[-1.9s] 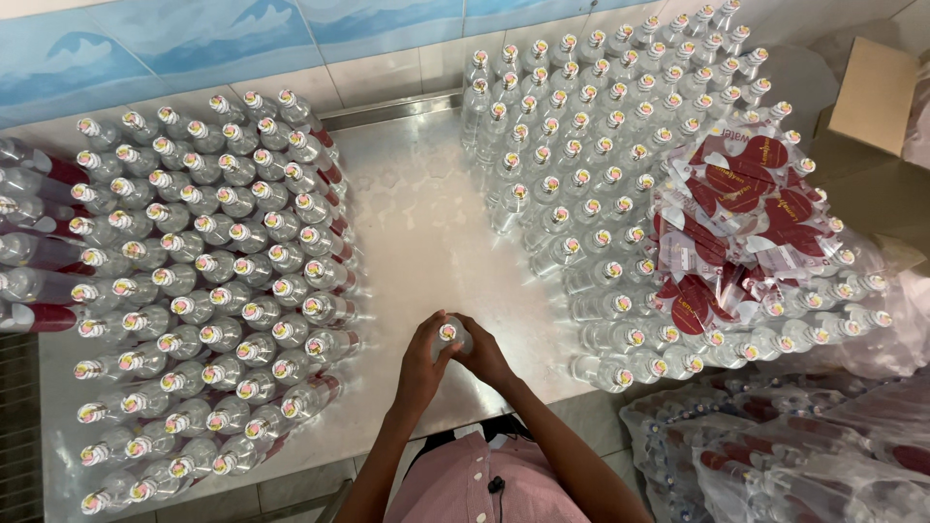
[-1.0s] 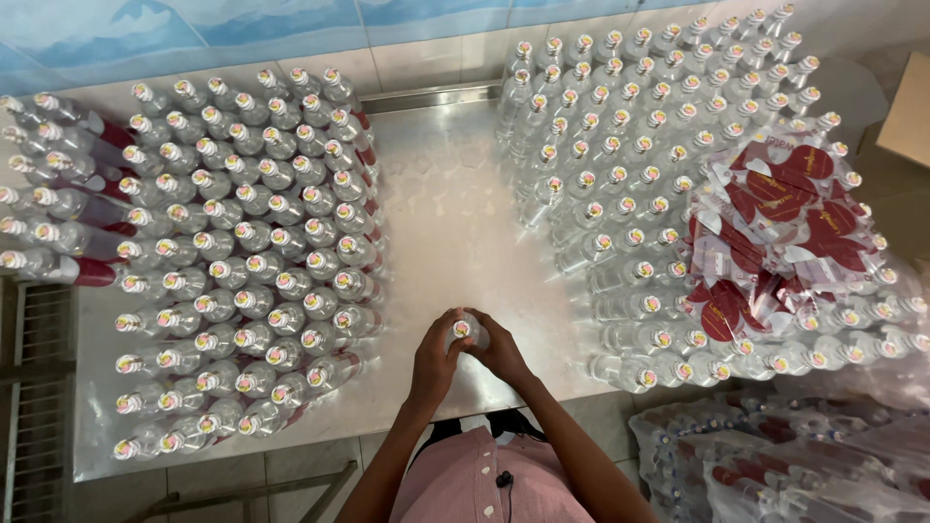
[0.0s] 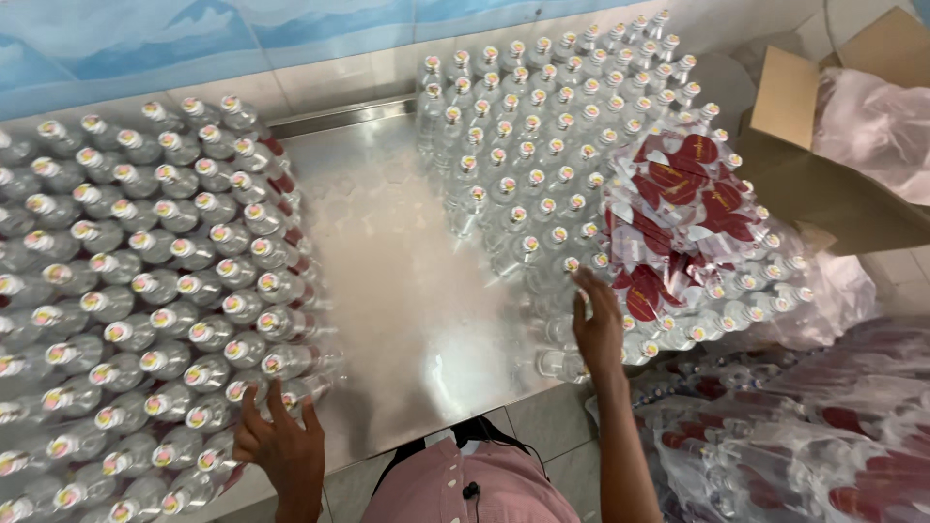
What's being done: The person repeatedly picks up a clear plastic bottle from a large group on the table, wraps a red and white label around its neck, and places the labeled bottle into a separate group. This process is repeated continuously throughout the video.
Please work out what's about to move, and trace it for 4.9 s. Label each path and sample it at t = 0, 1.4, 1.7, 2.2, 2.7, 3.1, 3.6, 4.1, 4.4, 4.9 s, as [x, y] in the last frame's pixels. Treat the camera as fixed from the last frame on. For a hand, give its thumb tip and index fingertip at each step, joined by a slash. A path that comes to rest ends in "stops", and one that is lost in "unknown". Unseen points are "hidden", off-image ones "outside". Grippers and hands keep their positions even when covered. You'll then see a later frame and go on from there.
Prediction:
clear plastic bottle with white cap: [564, 366] [433, 329] [431, 331] hidden hidden hidden [429, 331] stops
red and white label sleeve: hidden [524, 267] [477, 306] [425, 339] [417, 331] [418, 308] [424, 327] [423, 326] [424, 335] [426, 339]
left hand: [302, 400]/[278, 385] [446, 343]/[424, 310] [458, 354]/[422, 306] [422, 344]/[418, 330] [435, 338]/[417, 340] [393, 332]/[403, 327] [406, 349]/[395, 328] [438, 339]/[408, 310] [441, 342]/[411, 312] [442, 340]/[418, 313]
right hand: [579, 294]/[573, 275] [567, 280]/[569, 275] [511, 307]/[509, 302] [463, 349]/[465, 336] [435, 353]/[435, 324] [443, 323]/[441, 305] [441, 333]/[433, 321] [438, 341]/[440, 308] [434, 343]/[433, 310] [423, 353]/[425, 308]

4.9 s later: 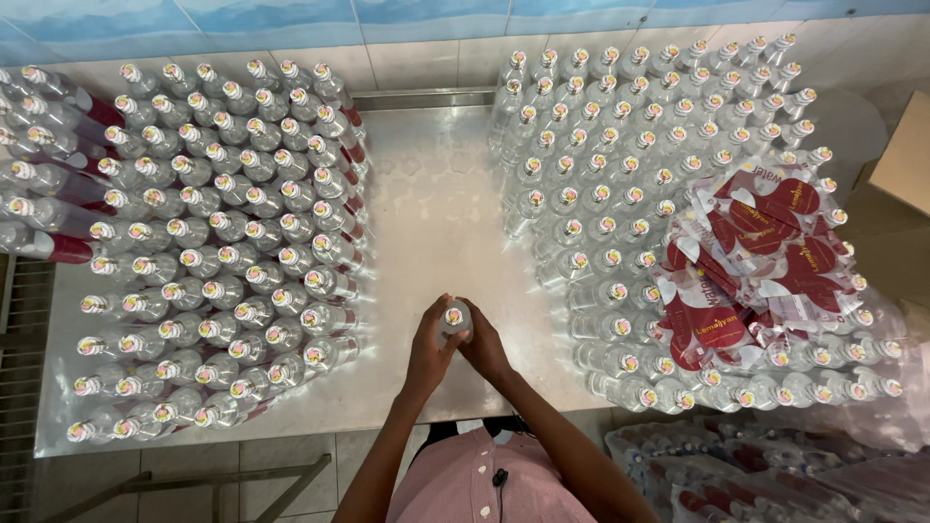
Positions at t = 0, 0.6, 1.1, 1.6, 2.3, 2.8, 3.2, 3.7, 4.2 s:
clear plastic bottle with white cap: [453, 318] [456, 317] [455, 317] [357, 391] [261, 423] [268, 419] stops
red and white label sleeve: [453, 325] [456, 325] [456, 324] [372, 385] [284, 411] stops
clear plastic bottle with white cap: [600, 325] [600, 325] [600, 325] [600, 325] [600, 325] [600, 325] [611, 330] [582, 330] [464, 311]
red and white label sleeve: hidden hidden hidden hidden hidden [766, 221] [762, 224] [794, 231] [559, 276]
left hand: [467, 330]/[450, 298] [466, 325]/[453, 298] [464, 324]/[452, 303] [364, 400]/[342, 382] [263, 413]/[234, 427] [454, 327]/[429, 303] [617, 348]/[626, 316] [601, 341]/[599, 320] [470, 315]/[467, 295]
right hand: [447, 338]/[458, 295] [446, 339]/[457, 296] [448, 337]/[456, 298] [432, 384]/[432, 337] [520, 332]/[516, 310] [733, 267]/[743, 245] [741, 246]/[735, 233] [771, 242]/[784, 233] [576, 292]/[586, 281]

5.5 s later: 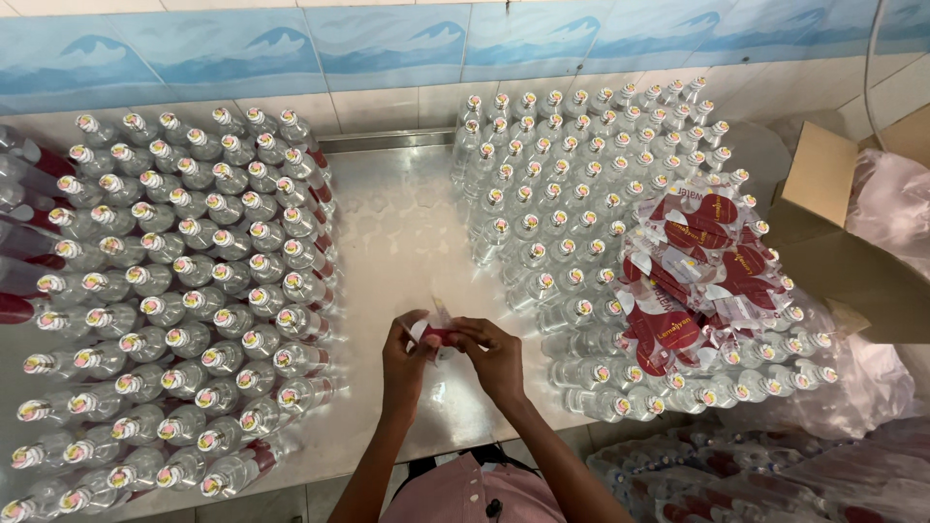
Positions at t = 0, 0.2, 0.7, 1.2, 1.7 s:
red and white label sleeve: [433, 328] [441, 329] [442, 339] stops
left hand: [440, 334]/[426, 317] [391, 329]/[424, 332] [423, 334]/[416, 323] [409, 357]/[412, 331] [458, 352]/[436, 314]

